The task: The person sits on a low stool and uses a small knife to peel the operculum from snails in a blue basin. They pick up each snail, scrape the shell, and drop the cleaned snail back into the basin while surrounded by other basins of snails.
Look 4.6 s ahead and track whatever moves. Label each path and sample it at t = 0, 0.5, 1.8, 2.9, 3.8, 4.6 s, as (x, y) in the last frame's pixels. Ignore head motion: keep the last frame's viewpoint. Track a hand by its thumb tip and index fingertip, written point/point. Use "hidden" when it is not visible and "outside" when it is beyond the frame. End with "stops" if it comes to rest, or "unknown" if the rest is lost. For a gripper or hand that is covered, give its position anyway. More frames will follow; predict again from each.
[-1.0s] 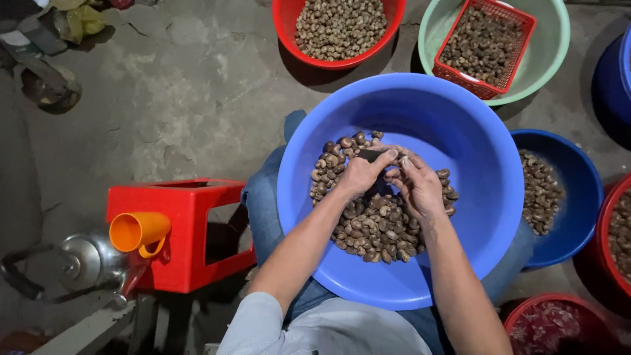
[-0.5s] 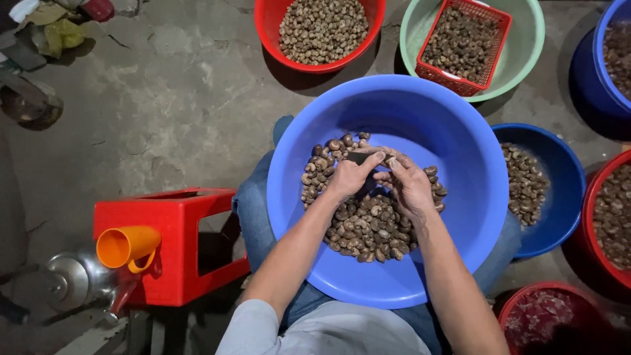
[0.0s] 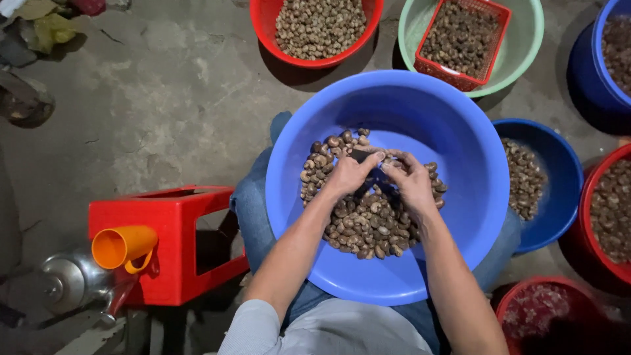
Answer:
small black-handled knife: (362, 156) (358, 153) (293, 140) (333, 145) (354, 152) (353, 156)
left hand: (384, 154)/(384, 153) (386, 153)/(385, 149) (323, 127)/(328, 115) (356, 138)/(360, 144) (374, 152)/(379, 143) (375, 154)/(380, 148)
right hand: (385, 166)/(391, 152) (390, 167)/(393, 151) (491, 151)/(495, 135) (384, 159)/(390, 143) (388, 160)/(401, 148) (389, 156)/(388, 158)

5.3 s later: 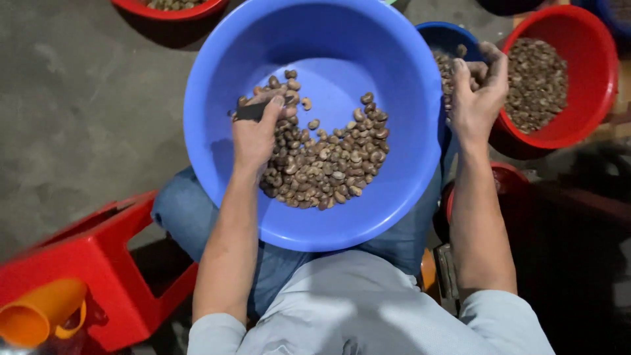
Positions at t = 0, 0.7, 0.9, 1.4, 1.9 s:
small black-handled knife: (253, 111) (232, 113) (237, 111) (248, 114) (254, 119)
left hand: (278, 102)/(281, 95) (255, 94)/(261, 93) (258, 98)/(263, 95) (272, 101)/(272, 97) (273, 106)/(277, 97)
right hand: (454, 66)/(472, 48) (291, 116)/(285, 102) (290, 112)/(293, 104) (298, 101)/(295, 94) (292, 115)/(292, 93)

